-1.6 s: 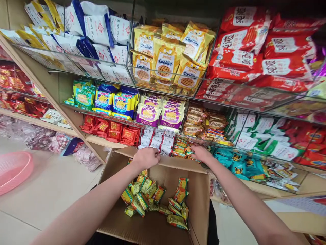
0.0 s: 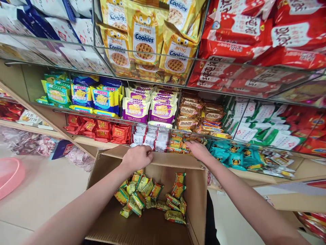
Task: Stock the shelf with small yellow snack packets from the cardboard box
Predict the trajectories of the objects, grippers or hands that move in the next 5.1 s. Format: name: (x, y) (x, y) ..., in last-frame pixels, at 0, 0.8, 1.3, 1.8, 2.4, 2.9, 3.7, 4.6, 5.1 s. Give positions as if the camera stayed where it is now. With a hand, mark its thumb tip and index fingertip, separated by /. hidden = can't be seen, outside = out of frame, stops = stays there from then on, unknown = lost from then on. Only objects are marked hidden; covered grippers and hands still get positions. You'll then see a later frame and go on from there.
small yellow snack packet: hidden (206, 157) (204, 152) (204, 154) (200, 154) (200, 155) (204, 186) (216, 151) (201, 151)
left hand: (151, 153)/(150, 154) (151, 152)/(151, 152) (152, 153)/(150, 153) (151, 152)/(150, 154) (151, 152)/(150, 153) (152, 152)/(151, 153) (201, 193)/(197, 164) (165, 146)/(165, 143) (162, 153)/(163, 153)
right hand: (192, 147)/(186, 145) (206, 155)/(207, 151) (208, 152)/(210, 146) (207, 152)/(207, 147) (204, 153)/(200, 153) (201, 157)/(200, 156) (215, 198)/(209, 174) (225, 150)/(224, 153) (208, 151)/(206, 151)

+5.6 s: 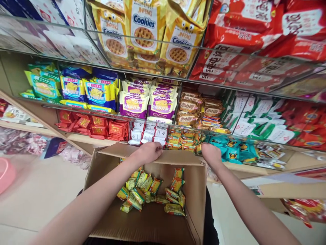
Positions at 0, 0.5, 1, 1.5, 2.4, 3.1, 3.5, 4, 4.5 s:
small yellow snack packet: hidden hidden hidden hidden (218, 154) (197, 148) stops
right hand: (207, 148)/(203, 149) (202, 147)/(201, 149) (196, 149)/(195, 148) (191, 150)/(189, 149) (221, 152)/(221, 150) (200, 147)/(200, 142) (198, 149)/(198, 145) (200, 149)/(196, 147) (199, 152)/(195, 148)

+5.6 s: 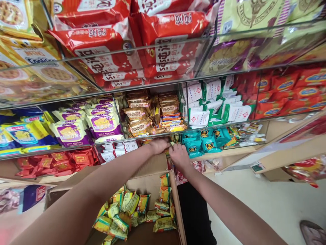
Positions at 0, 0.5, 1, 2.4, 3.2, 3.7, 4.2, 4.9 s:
small yellow snack packet: (172, 146) (176, 147) (176, 149) hidden (174, 152) stops
left hand: (167, 149)/(169, 149) (175, 147)/(172, 146) (176, 150)/(175, 147) (173, 145)/(170, 144) (166, 153)/(165, 150) (118, 175)/(122, 171) (117, 175)/(120, 169) (109, 218)/(121, 210)
right hand: (173, 152)/(172, 151) (180, 160)/(176, 156) (177, 167)/(173, 165) (177, 152)/(175, 145) (179, 161)/(177, 153) (120, 242)/(123, 210) (127, 229)/(128, 216) (133, 230)/(144, 204)

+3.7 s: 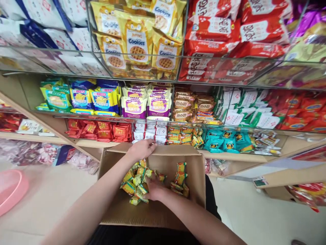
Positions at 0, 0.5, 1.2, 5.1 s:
small yellow snack packet: hidden (158, 181) (175, 171) hidden
left hand: (157, 145)/(155, 145) (156, 144)/(156, 142) (168, 163)/(170, 164) (149, 147)/(147, 146)
right hand: (145, 199)/(146, 178) (157, 187)/(158, 178) (181, 177)/(186, 164) (160, 186)/(159, 185)

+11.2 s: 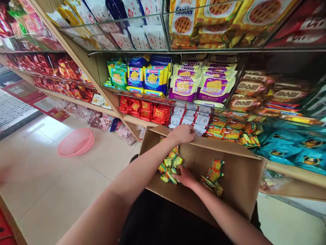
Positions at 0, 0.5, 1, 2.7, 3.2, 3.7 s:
small yellow snack packet: (176, 171) (199, 166) (209, 166) hidden hidden hidden
left hand: (196, 134)/(194, 134) (199, 131)/(203, 126) (211, 166)/(204, 151) (183, 130)/(184, 129) stops
right hand: (173, 174)/(175, 168) (206, 163)/(200, 156) (221, 168)/(218, 156) unknown

